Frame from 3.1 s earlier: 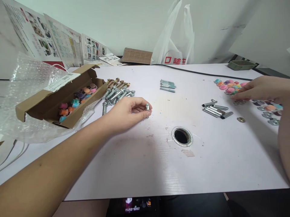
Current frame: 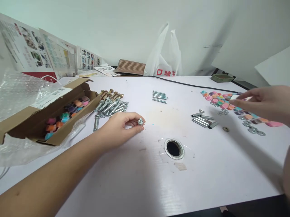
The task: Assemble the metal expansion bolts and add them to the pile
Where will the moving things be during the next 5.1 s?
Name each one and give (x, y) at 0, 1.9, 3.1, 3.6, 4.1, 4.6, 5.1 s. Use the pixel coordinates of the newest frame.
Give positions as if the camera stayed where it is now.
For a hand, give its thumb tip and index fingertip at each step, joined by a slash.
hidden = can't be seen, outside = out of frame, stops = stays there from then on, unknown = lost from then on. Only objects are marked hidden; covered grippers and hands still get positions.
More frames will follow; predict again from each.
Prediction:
silver hex nut: hidden (156, 105) (140, 117) stops
left hand: (145, 127)/(144, 126) (145, 129)/(143, 130) (143, 132)/(143, 131) (144, 132)/(139, 134) (143, 132)/(134, 134) (143, 132)/(137, 133) (143, 132)/(142, 133)
right hand: (220, 99)/(230, 104) (154, 111)/(147, 107) (142, 122)/(140, 119) (138, 124)/(143, 115) (138, 127)/(139, 113) (140, 125)/(142, 119) (143, 119)/(145, 115)

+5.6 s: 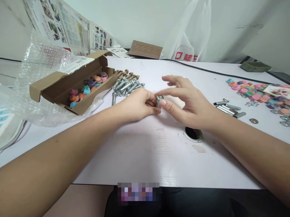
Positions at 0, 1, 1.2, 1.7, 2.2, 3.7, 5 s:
silver expansion bolt: (159, 103) (159, 103) (159, 104) (159, 104) (159, 104) (140, 98) hidden
silver hex nut: (160, 98) (160, 99) (160, 99) (160, 100) (161, 100) (145, 97) hidden
silver expansion bolt: hidden hidden hidden hidden hidden (177, 86) (160, 99)
left hand: (161, 113)/(156, 114) (161, 113)/(156, 114) (161, 114)/(159, 113) (161, 114)/(157, 114) (160, 114)/(156, 114) (135, 89)/(131, 76) (163, 105)/(159, 104)
right hand: (163, 101)/(160, 97) (163, 103)/(160, 97) (168, 95)/(171, 102) (166, 101)/(161, 95) (161, 105)/(158, 102) (183, 90)/(183, 88) unknown

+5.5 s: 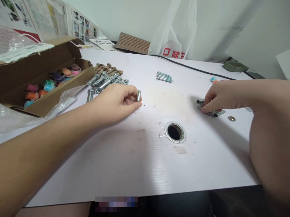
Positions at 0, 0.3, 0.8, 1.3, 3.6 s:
metal sleeve tube: hidden hidden (158, 84) (140, 84) (138, 102)

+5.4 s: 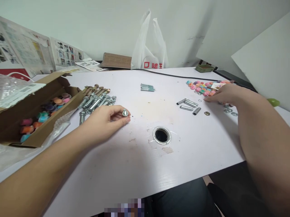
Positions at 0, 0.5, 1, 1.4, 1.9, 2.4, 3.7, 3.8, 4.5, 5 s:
thin spring washer: hidden hidden (130, 107) (127, 113) (124, 112) (126, 113) hidden hidden hidden hidden
silver hex nut: hidden hidden hidden hidden (230, 112) (191, 108) (127, 112) (127, 112) (130, 112) (130, 113)
left hand: (133, 119)/(129, 121) (134, 121)/(132, 121) (134, 121)/(130, 122) (131, 121)/(130, 121) (132, 122)/(129, 122) (132, 124)/(131, 121) (131, 125)/(122, 123) (132, 124)/(125, 123) (133, 125)/(130, 122) (132, 125)/(129, 123)

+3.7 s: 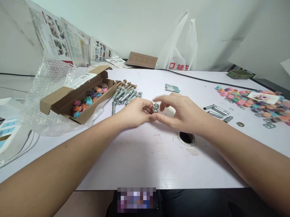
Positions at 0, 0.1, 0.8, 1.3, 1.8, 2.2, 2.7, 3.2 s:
silver expansion bolt: (155, 110) (154, 110) (154, 111) (154, 110) (154, 110) (155, 111) (155, 111) (149, 100)
metal sleeve tube: hidden hidden (154, 113) hidden hidden hidden (154, 111) (147, 100)
silver hex nut: (156, 107) (155, 107) (156, 108) (156, 108) (156, 108) (156, 109) (159, 110) (154, 99)
left hand: (156, 120)/(148, 117) (157, 120)/(150, 117) (157, 120)/(154, 117) (156, 120)/(154, 118) (157, 121)/(155, 118) (158, 121)/(153, 118) (156, 114)/(157, 112) (141, 100)/(143, 102)
right hand: (155, 115)/(156, 110) (157, 112)/(172, 119) (168, 97)/(169, 115) (156, 109)/(157, 111) (162, 100)/(154, 107) (155, 109)/(156, 106) (158, 114)/(158, 113) (159, 101)/(159, 96)

